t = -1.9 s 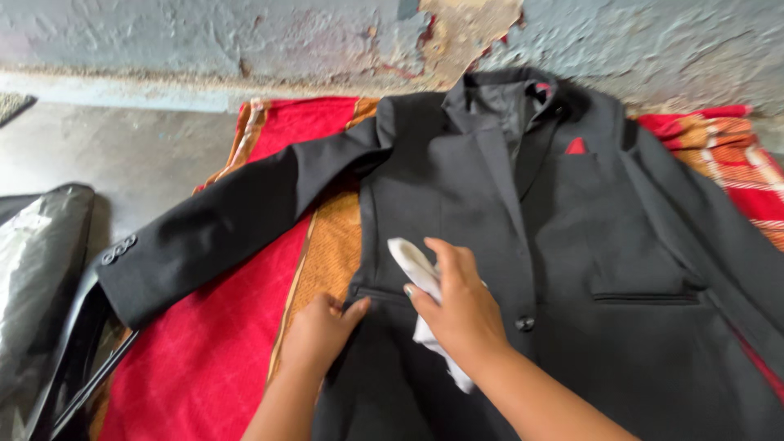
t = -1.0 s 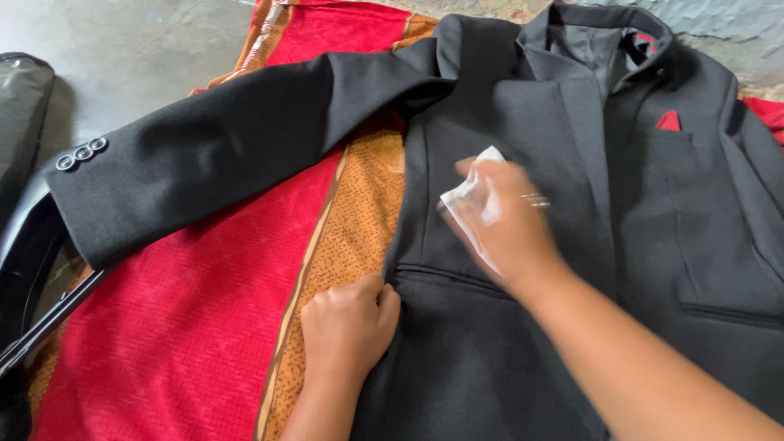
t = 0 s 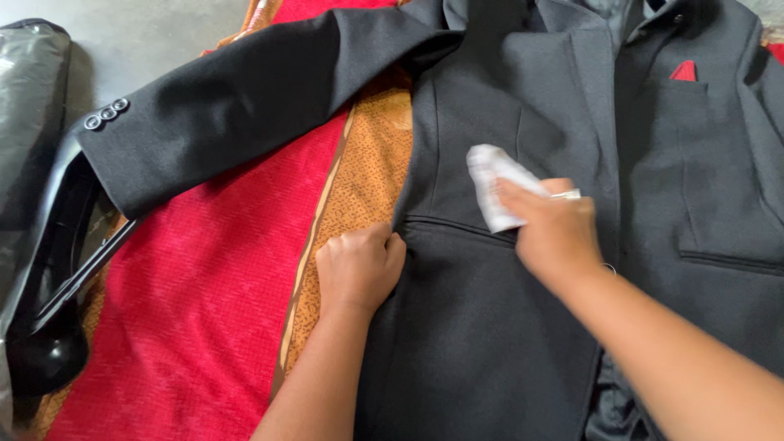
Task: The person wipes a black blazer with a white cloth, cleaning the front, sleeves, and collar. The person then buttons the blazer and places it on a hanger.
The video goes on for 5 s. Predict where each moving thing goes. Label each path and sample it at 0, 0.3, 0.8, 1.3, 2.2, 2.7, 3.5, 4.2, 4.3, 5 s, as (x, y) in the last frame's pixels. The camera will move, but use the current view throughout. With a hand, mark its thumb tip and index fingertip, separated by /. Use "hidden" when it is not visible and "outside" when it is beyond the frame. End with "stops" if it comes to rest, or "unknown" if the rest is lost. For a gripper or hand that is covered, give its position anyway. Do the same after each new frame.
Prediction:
white cloth: (502, 190) (547, 160) (570, 174) (435, 226) (513, 260) (427, 265) outside hidden hidden (568, 368)
left hand: (393, 230)/(382, 244) (395, 232)/(384, 246) (402, 234)/(387, 248) (405, 238)/(390, 250) (409, 227)/(389, 250) (409, 234)/(392, 244) (458, 245)/(416, 215) unknown
right hand: (522, 210)/(495, 193) (570, 194)/(539, 164) (579, 215)/(560, 199) (453, 263)/(439, 243) (509, 294)/(508, 243) (418, 299)/(418, 253) outside unknown

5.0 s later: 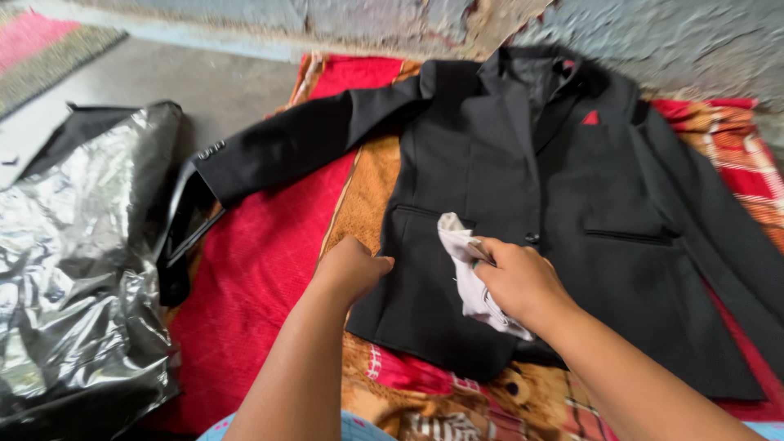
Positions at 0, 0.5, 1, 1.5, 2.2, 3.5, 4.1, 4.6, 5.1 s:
white cloth: (472, 276) (385, 225) (394, 336) (415, 276) (386, 251) (513, 288) (486, 269) (428, 254) (497, 273)
left hand: (388, 270)/(364, 276) (372, 298)/(348, 306) (355, 268)/(349, 264) (390, 247)/(377, 241) (370, 291)/(357, 285) (364, 279)/(352, 264) (371, 263)/(370, 231) (396, 251)/(377, 220) (390, 263)/(382, 225)
right hand: (479, 268)/(472, 250) (403, 238)/(382, 208) (404, 332)/(385, 328) (381, 302)/(358, 279) (392, 276)/(377, 247) (516, 313)/(511, 279) (493, 293)/(483, 260) (393, 260)/(381, 222) (499, 268)/(493, 239)

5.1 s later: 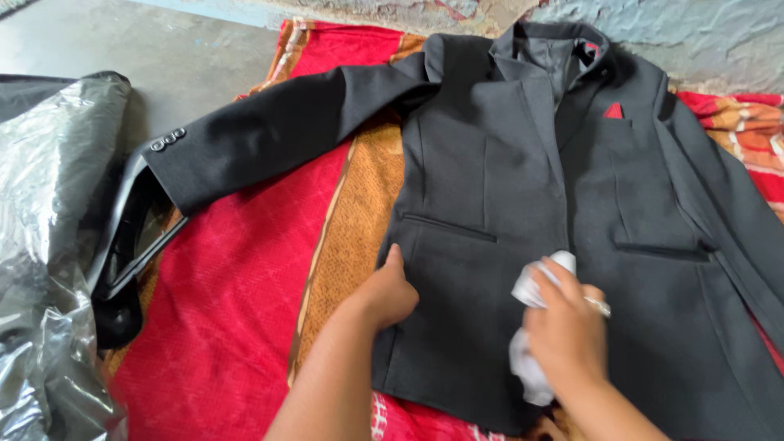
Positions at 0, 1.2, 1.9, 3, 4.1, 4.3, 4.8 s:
white cloth: (537, 312) (438, 262) (421, 276) (478, 201) (469, 141) (544, 136) (459, 131)
left hand: (401, 296)/(388, 245) (409, 298)/(382, 255) (407, 300)/(378, 255) (430, 218)/(428, 191) (436, 169)/(430, 137) (436, 172)/(430, 143) (436, 164)/(422, 139)
right hand: (538, 306)/(530, 270) (460, 294)/(443, 252) (433, 334)/(411, 298) (494, 188)/(486, 152) (479, 158)/(462, 142) (553, 152)/(535, 133) (473, 142)/(449, 130)

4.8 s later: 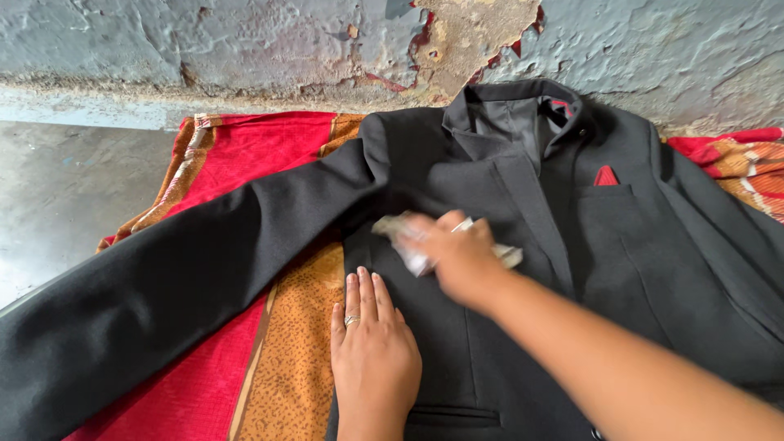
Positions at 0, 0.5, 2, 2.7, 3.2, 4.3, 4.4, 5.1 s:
white cloth: (419, 245) (422, 311) (431, 332) (466, 308) (539, 248) (470, 256) (434, 229) (482, 149)
left hand: (395, 314)/(370, 277) (367, 312)/(332, 268) (426, 335)/(399, 276) (424, 323)/(395, 277) (408, 318)/(393, 281) (409, 186)/(406, 163) (408, 183)/(394, 163) (406, 206)/(388, 172)
right hand: (439, 257)/(406, 245) (413, 324)/(379, 305) (473, 363)/(431, 328) (513, 336)/(479, 299) (562, 266)/(534, 242) (422, 277)/(399, 248) (448, 247)/(428, 229) (457, 139)/(489, 101)

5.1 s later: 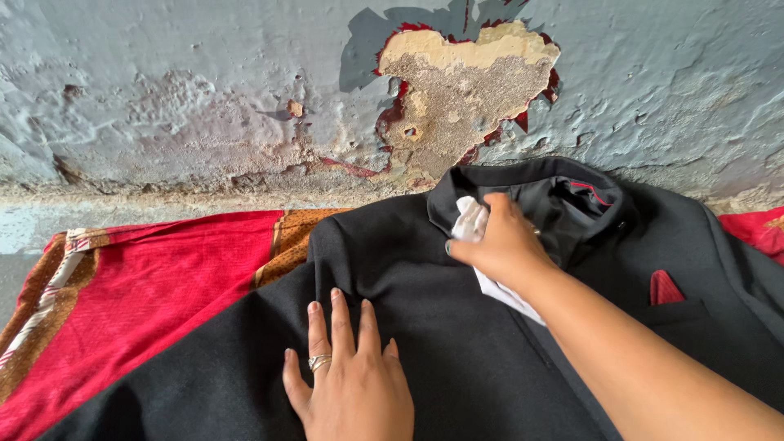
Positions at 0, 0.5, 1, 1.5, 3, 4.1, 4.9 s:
white cloth: (484, 251) (492, 248) (408, 244) (382, 318) (383, 314) (560, 307) (496, 271)
left hand: (389, 351)/(361, 298) (392, 350)/(360, 295) (363, 340)/(349, 292) (339, 364)/(344, 304) (344, 363)/(342, 302) (337, 357)/(333, 300) (342, 354)/(340, 303)
right hand: (450, 240)/(488, 190) (477, 213)/(475, 190) (402, 267)/(409, 224) (395, 313)/(371, 305) (403, 367)/(364, 319) (573, 299)/(529, 269) (489, 260)/(462, 234)

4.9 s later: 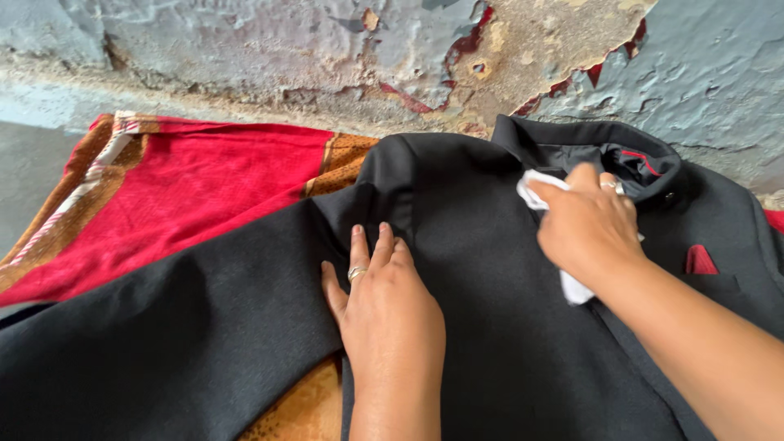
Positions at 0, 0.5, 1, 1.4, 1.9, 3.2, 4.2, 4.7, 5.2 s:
white cloth: (554, 227) (588, 276) (413, 227) (584, 240) (499, 235) (446, 303) outside outside outside
black blazer: (612, 367) (612, 367) (612, 367) (612, 367) (612, 367) (612, 367) (612, 367) (561, 335) (569, 310)
left hand: (395, 282)/(394, 234) (391, 276)/(394, 229) (399, 273)/(400, 234) (398, 274)/(395, 234) (387, 282)/(392, 237) (392, 249)/(393, 241) outside outside outside
right hand: (549, 214)/(523, 185) (595, 270)/(572, 234) (420, 257)/(391, 220) (585, 212)/(546, 185) (510, 224)/(476, 196) (471, 375)/(429, 322) outside outside outside

